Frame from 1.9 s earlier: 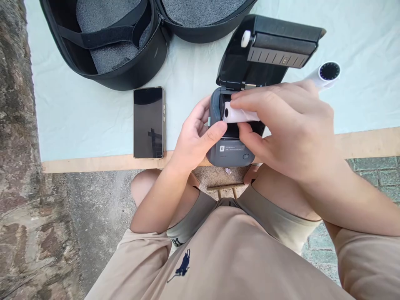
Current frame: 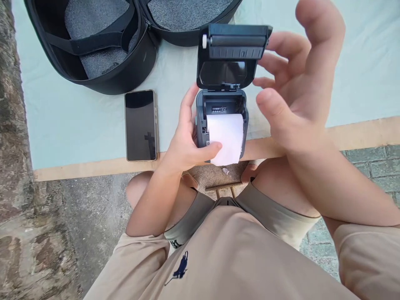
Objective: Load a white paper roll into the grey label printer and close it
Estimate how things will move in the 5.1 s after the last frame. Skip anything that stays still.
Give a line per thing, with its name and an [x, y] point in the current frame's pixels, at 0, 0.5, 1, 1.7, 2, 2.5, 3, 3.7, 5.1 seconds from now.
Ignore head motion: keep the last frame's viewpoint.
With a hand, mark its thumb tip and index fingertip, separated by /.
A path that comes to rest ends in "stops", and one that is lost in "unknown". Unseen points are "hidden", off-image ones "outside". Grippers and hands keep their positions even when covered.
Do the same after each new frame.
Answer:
white paper roll with narrow core: [226, 132] [226, 146] [226, 150] [225, 151] [226, 150] [225, 146] [223, 144] [221, 140] [305, 102]
left hand: [222, 155]/[196, 85] [219, 155]/[196, 86] [219, 160]/[197, 87] [199, 109]/[212, 97] [191, 106]/[205, 92] [192, 105]/[214, 108] [192, 105]/[213, 103] [189, 100]/[207, 104] [205, 110]/[217, 103]
right hand: [259, 96]/outside [238, 131]/[235, 105] [234, 133]/[231, 93] [232, 133]/[228, 95] [237, 127]/[229, 93] [237, 120]/[230, 84] [234, 126]/[226, 82] [232, 126]/[229, 76] [330, 91]/[269, 87]

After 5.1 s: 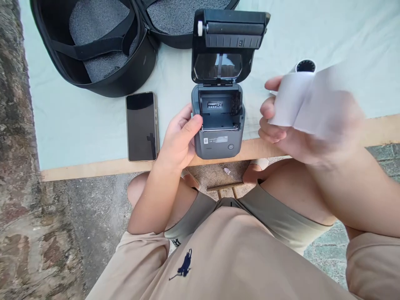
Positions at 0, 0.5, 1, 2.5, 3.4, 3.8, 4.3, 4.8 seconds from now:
white paper roll with narrow core: [299, 102] [326, 78] [348, 59] [356, 54] stops
white paper roll with wide black core: [304, 68] [304, 68] [304, 68] [227, 92] [216, 109] [216, 118] [221, 124] [223, 137]
left hand: [203, 111]/[214, 104] [201, 111]/[214, 110] [199, 109]/[214, 105] [201, 110]/[213, 107] [203, 113]/[213, 105] [214, 130]/[205, 97] [219, 139]/[209, 96] [218, 144]/[205, 96]

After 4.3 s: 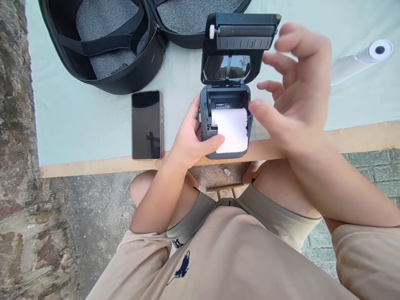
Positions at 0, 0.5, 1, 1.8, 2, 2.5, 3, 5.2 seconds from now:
white paper roll with narrow core: [366, 59] [366, 59] [366, 59] [366, 59] [366, 59] [366, 59] [366, 59] [311, 97]
white paper roll with wide black core: [229, 124] [230, 137] [229, 148] [229, 145] [228, 144] [228, 117] [233, 122] hidden
left hand: [226, 139]/[217, 96] [224, 144]/[212, 96] [215, 123]/[215, 100] [198, 104]/[215, 95] [196, 103]/[213, 99] [208, 107]/[219, 94] [213, 117]/[220, 98] [214, 108]/[223, 96]
right hand: [248, 108]/[266, 51] [239, 130]/[236, 100] [233, 130]/[227, 90] [236, 133]/[229, 79] [234, 139]/[230, 76] [253, 83]/[268, 90] [237, 126]/[229, 109] [279, 119]/[285, 48]

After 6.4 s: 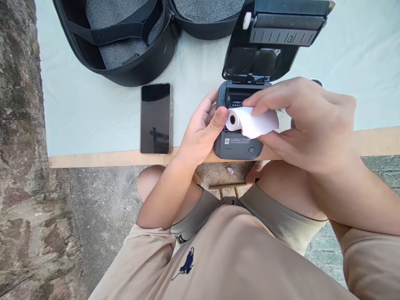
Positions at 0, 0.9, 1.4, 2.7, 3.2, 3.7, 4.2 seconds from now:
grey label printer: [241, 118] [242, 116] [243, 118] [248, 114] [243, 118] [245, 118] [247, 119]
white paper roll with narrow core: [249, 120] [254, 105] [247, 115] [245, 131] [242, 144] [244, 146] [245, 147]
left hand: [224, 102]/[236, 92] [227, 102]/[235, 90] [227, 101]/[238, 91] [241, 135]/[236, 100] [238, 147]/[232, 98] [237, 127]/[229, 92] [216, 98]/[236, 87]
right hand: [257, 117]/[253, 117] [266, 111]/[256, 106] [255, 116]/[259, 120] [274, 110]/[265, 99] [264, 123]/[259, 118] [262, 124]/[256, 129] [270, 123]/[268, 114]

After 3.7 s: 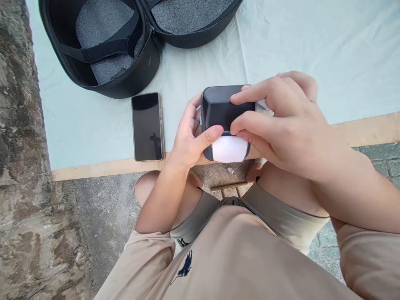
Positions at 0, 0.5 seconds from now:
left hand: [219, 132]/[212, 97] [197, 106]/[215, 93]
right hand: [243, 126]/[239, 131] [249, 125]/[245, 117]

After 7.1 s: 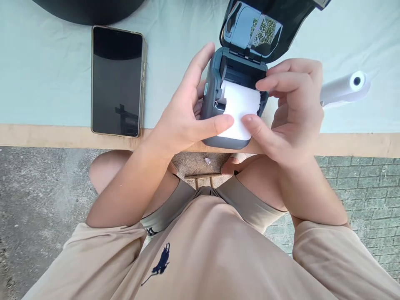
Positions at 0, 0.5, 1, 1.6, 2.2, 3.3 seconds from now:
grey label printer: [235, 95] [238, 97] [241, 99] [239, 104] [241, 99] [237, 94]
white paper roll with wide black core: [240, 105] [241, 108] [236, 132] [230, 137] [233, 137] [238, 100]
left hand: [230, 124]/[220, 44] [225, 131]/[227, 49] [226, 133]/[226, 57] [240, 107]/[245, 75] [211, 83]/[231, 59] [228, 81]/[240, 59]

